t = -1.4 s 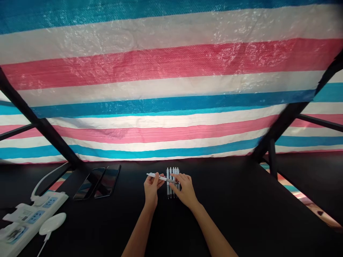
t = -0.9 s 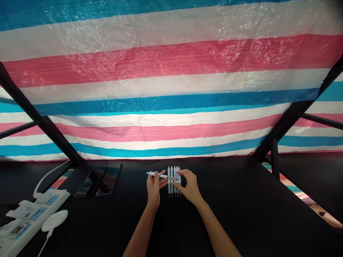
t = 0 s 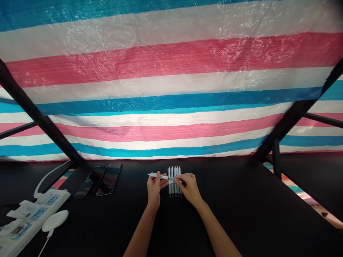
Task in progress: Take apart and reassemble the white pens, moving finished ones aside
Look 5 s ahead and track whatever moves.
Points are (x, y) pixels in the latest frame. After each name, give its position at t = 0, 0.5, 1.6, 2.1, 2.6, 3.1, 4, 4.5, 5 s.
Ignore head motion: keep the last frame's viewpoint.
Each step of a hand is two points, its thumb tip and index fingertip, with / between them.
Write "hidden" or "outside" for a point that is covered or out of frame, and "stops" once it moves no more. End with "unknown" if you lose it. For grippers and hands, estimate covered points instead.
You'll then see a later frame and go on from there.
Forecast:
left hand: (160, 171)/(160, 173) (165, 173)/(164, 175) (166, 172)/(165, 175) (157, 170)/(157, 173) (158, 169)/(159, 172) (164, 171)/(163, 174) (169, 174)/(167, 176) (166, 173)/(165, 175) (165, 172)/(163, 174)
right hand: (176, 179)/(174, 178) (177, 178)/(175, 177) (176, 179)/(172, 177) (182, 176)/(178, 175) (182, 175)/(179, 174) (179, 176)/(177, 175) (179, 175)/(176, 181) (179, 178)/(178, 178) (178, 178)/(178, 177)

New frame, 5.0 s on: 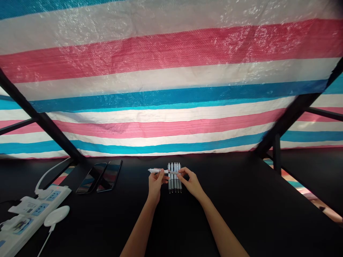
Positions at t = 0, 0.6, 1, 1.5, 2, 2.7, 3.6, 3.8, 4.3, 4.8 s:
right hand: (178, 174)/(178, 173) (178, 173)/(177, 175) (180, 170)/(183, 182) (180, 170)/(181, 180) (180, 170)/(181, 181) (179, 171)/(180, 181) (179, 173)/(180, 183) (179, 172)/(177, 176) (181, 170)/(181, 181) (175, 175)/(176, 184)

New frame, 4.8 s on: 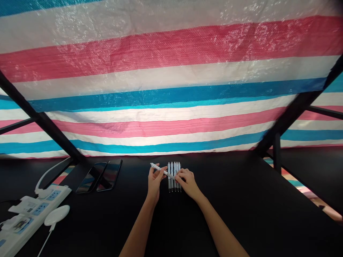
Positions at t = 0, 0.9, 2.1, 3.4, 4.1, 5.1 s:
white pen with grey grip: (163, 171) (161, 178) (162, 181) (153, 176) stops
white pen with grey grip: (172, 178) (172, 178) (172, 178) (172, 178) (172, 178) (179, 180)
white pen with grey grip: (175, 177) (175, 177) (175, 177) (175, 177) (175, 177) (183, 179)
white pen with grey grip: (177, 177) (177, 177) (177, 177) (177, 177) (177, 177) (185, 179)
white pen with grey grip: (180, 177) (180, 177) (180, 177) (180, 177) (180, 177) (188, 179)
left hand: (163, 168)/(159, 164) (162, 169)/(156, 158) (164, 170)/(160, 160) (156, 172)/(154, 167) (155, 173)/(155, 170) (156, 173)/(156, 171)
right hand: (175, 175)/(176, 183) (188, 164)/(186, 170) (187, 165)/(186, 170) (186, 165)/(185, 171) (183, 168)/(182, 173) (173, 182)/(172, 182)

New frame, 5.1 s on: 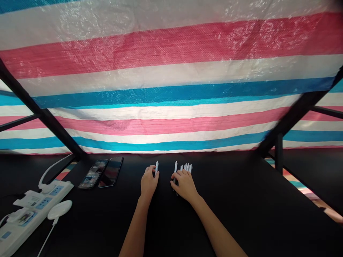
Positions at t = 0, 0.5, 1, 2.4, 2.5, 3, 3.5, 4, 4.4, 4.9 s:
white pen with grey grip: (175, 175) (176, 175) (173, 169) (167, 170) (167, 170) (166, 171) (165, 171) (165, 170) (164, 168) (158, 167)
left hand: (157, 171)/(157, 169) (156, 170)/(155, 168) (166, 166)/(167, 160) (162, 165)/(161, 166) (161, 164)/(161, 165) (160, 164)/(159, 165) (159, 163)/(158, 165) (166, 166)/(160, 164) (164, 165)/(162, 166) (156, 163)/(157, 164)
right hand: (173, 180)/(173, 180) (178, 176)/(175, 177) (179, 171)/(176, 174) (176, 174)/(177, 177) (175, 175)/(177, 173) (175, 173)/(177, 177) (174, 175)/(175, 176) (176, 172)/(174, 176) (177, 172)/(175, 171) (184, 167)/(182, 166)

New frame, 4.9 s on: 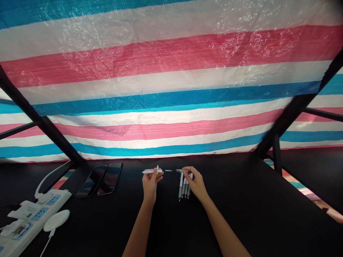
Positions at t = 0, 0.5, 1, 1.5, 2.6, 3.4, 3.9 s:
white pen with grey grip: (158, 171) (160, 172) (162, 172) (166, 174) stops
left hand: (156, 168)/(157, 168) (158, 168)/(158, 169) (161, 168)/(160, 170) (167, 170)/(165, 171) stops
right hand: (185, 171)/(182, 170) (184, 171)/(182, 170) (181, 173)/(179, 172) (178, 175)/(175, 174) (179, 175)/(179, 176) (178, 176)/(178, 178) (178, 176)/(179, 181)

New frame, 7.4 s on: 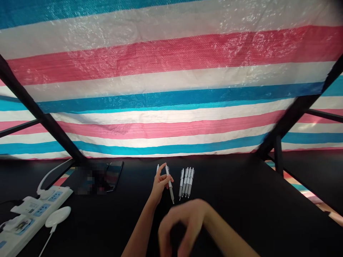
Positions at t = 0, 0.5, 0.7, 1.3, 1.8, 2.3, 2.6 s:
white pen with grey grip: (170, 184) (169, 184) (168, 184) (167, 184) (150, 176) (155, 177) (154, 178)
left hand: (171, 174)/(166, 163) (170, 173)/(166, 163) (169, 173)/(165, 163) (169, 173)/(165, 164) (152, 168)/(148, 168) (156, 174)/(156, 175) (158, 175)/(156, 173)
right hand: (172, 227)/(165, 213) (196, 164)/(196, 168) (193, 166)/(196, 172) (192, 167)/(194, 172) (192, 166)/(193, 171) (181, 177)/(185, 182) (179, 180)/(183, 183)

